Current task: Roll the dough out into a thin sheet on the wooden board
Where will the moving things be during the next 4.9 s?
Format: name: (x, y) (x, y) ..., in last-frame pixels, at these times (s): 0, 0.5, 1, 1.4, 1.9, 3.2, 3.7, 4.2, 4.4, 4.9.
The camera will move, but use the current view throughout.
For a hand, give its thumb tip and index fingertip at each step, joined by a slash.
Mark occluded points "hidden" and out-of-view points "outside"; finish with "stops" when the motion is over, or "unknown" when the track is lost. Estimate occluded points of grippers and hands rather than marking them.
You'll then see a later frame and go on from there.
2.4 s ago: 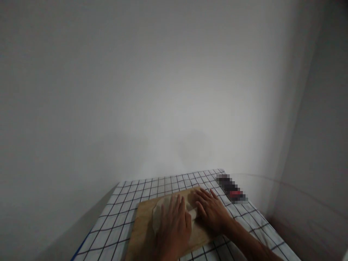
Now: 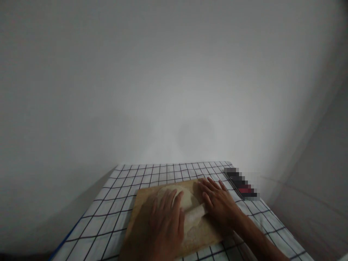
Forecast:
wooden rolling pin: (190, 216) (186, 206) (191, 213) (194, 215) (190, 210) (183, 196) (192, 197) (184, 197) (187, 198) (184, 197)
left hand: (182, 216)/(185, 196) (177, 200)/(176, 188) (184, 211)/(183, 193) (188, 217)/(187, 197) (184, 204)/(181, 190) (180, 202)/(176, 189) (191, 212)/(188, 191) (183, 201)/(178, 187) (186, 204)/(182, 188) (183, 202)/(178, 187)
right hand: (204, 195)/(197, 185) (191, 181)/(189, 176) (204, 193)/(197, 185) (205, 195)/(198, 187) (198, 187)/(194, 180) (180, 176)/(174, 171) (193, 181)/(187, 174) (183, 175)/(178, 174) (189, 178)/(185, 174) (185, 175)/(180, 173)

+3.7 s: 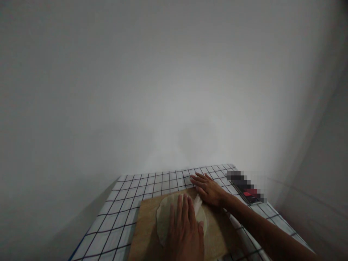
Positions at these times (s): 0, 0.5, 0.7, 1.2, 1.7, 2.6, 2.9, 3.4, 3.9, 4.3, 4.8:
wooden rolling pin: (196, 206) (188, 206) (192, 207) (188, 206) (190, 205) (192, 202) (193, 203) (196, 206) (194, 201) (208, 214) (208, 207)
left hand: (196, 222)/(192, 200) (187, 211)/(182, 196) (191, 214)/(186, 196) (188, 211)/(181, 196) (190, 213)/(185, 196) (187, 205)/(184, 192) (191, 210)/(189, 194) (196, 214)/(195, 195) (189, 201)/(186, 189) (205, 236)/(208, 212) (177, 211)/(186, 196)
right hand: (197, 188)/(189, 181) (186, 183)/(181, 181) (192, 185)/(188, 181) (187, 182)/(183, 181) (190, 182)/(186, 182) (194, 181)/(190, 179) (198, 184)/(194, 181) (203, 188)/(199, 183) (195, 183)/(191, 180) (218, 206)/(209, 199) (225, 190)/(218, 198)

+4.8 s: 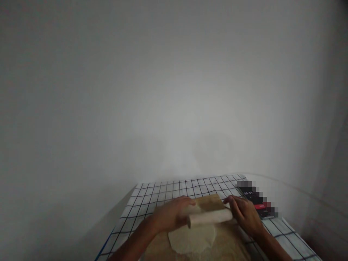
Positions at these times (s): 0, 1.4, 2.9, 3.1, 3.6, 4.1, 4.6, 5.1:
wooden rolling pin: (214, 216) (220, 185) (215, 190) (212, 196) (200, 222) stops
right hand: (230, 200)/(225, 208) (232, 184)/(225, 195) (227, 185)/(221, 195) (223, 188)/(219, 198) (205, 199)/(202, 199) (207, 203)/(202, 195) (203, 202)/(198, 194) (203, 201)/(198, 194)

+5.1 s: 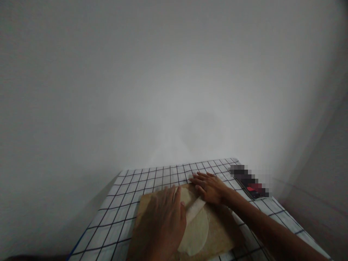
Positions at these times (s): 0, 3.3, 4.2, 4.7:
wooden rolling pin: (192, 212) (192, 206) (194, 204) (207, 213)
left hand: (179, 206)/(182, 191) (180, 204)/(183, 188) (182, 201)/(185, 184) (200, 217)/(200, 197)
right hand: (196, 187)/(190, 180) (189, 181)/(185, 175) (190, 178)/(187, 173) (214, 195)/(207, 184)

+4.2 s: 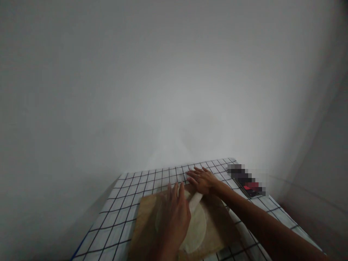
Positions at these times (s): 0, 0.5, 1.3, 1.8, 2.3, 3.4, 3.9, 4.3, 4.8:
wooden rolling pin: (193, 204) (205, 212) (198, 205) (193, 214) (184, 201) (186, 201) (193, 207) (185, 197) (188, 202)
left hand: (181, 202)/(183, 185) (199, 216)/(198, 197) (191, 200)/(188, 185) (188, 222)/(189, 220) (181, 207)/(179, 193) (185, 206)/(181, 191) (192, 219)/(191, 197) (179, 202)/(179, 191) (189, 206)/(185, 189)
right hand: (188, 179)/(185, 174) (212, 195)/(205, 184) (202, 186)/(198, 179) (205, 189)/(198, 184) (180, 186)/(171, 176) (184, 183)/(178, 175) (197, 192)/(191, 182) (181, 181)/(177, 175) (191, 184)/(186, 179)

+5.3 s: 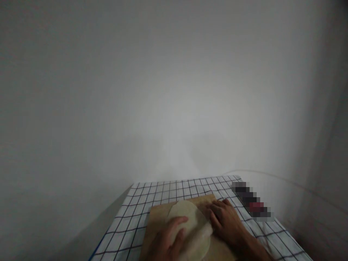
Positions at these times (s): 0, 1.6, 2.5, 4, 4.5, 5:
wooden rolling pin: (199, 239) (214, 195) (210, 203) (196, 226) (201, 229) (202, 231)
flat sheet of dough: (188, 228) hidden (189, 242) (189, 235) stops
right hand: (211, 210)/(209, 216) (224, 181)/(217, 191) (220, 184)/(217, 195) (205, 204)/(202, 196) (207, 206)/(203, 198) (209, 208)/(205, 200)

